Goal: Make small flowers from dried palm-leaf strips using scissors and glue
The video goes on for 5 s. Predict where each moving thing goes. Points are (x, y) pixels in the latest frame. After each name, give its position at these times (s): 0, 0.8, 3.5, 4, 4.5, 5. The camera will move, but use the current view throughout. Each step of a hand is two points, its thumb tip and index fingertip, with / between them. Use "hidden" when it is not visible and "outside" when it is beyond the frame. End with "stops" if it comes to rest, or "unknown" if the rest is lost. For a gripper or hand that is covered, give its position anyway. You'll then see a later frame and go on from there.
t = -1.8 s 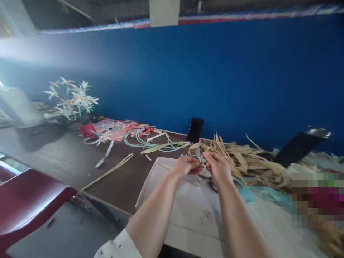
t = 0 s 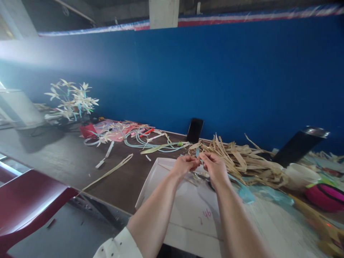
small folded palm-leaf flower: (200, 161) (202, 161) (189, 158) stops
black-handled scissors: (210, 183) (210, 183) (212, 185) (217, 182) hidden hidden
left hand: (202, 161)/(198, 163) (200, 164)/(199, 166) (190, 160)/(190, 160) stops
right hand: (201, 153)/(200, 155) (202, 153)/(202, 156) (210, 181)/(207, 179) (215, 175)/(214, 175) unknown

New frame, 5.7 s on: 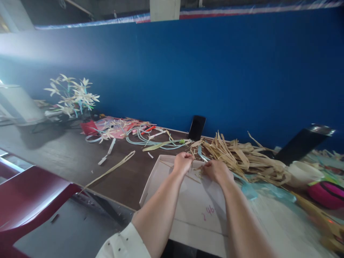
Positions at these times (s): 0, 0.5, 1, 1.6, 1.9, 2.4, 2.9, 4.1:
small folded palm-leaf flower: (192, 156) (192, 155) (193, 156) (194, 156) (194, 156) (198, 155) (201, 156) (203, 154)
thin palm-leaf strip: hidden hidden hidden (199, 170) (201, 170) (206, 157) (206, 156) (208, 149)
left hand: (194, 157)/(193, 158) (195, 157)/(193, 157) (195, 158)/(194, 157) (195, 158)/(194, 158) (195, 157)/(194, 158) (199, 154)/(198, 156) (204, 156)/(200, 156) (201, 154)/(202, 155)
right hand: (206, 168)/(204, 169) (207, 169)/(206, 172) (203, 173)/(206, 175) (204, 174)/(204, 173) (204, 171)/(205, 172) (209, 154)/(211, 157) (209, 155)/(210, 156) (208, 152)/(205, 159)

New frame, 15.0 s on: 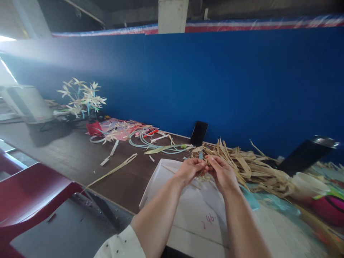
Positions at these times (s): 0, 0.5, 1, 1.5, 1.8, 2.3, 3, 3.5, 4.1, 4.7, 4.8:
right hand: (210, 157)/(206, 156) (209, 158)/(207, 159) (209, 157)/(209, 160) (210, 157)/(209, 164) (213, 155)/(207, 157) (209, 158)/(208, 162) (210, 157)/(205, 156) (208, 160)/(208, 163) (210, 158)/(207, 155) stops

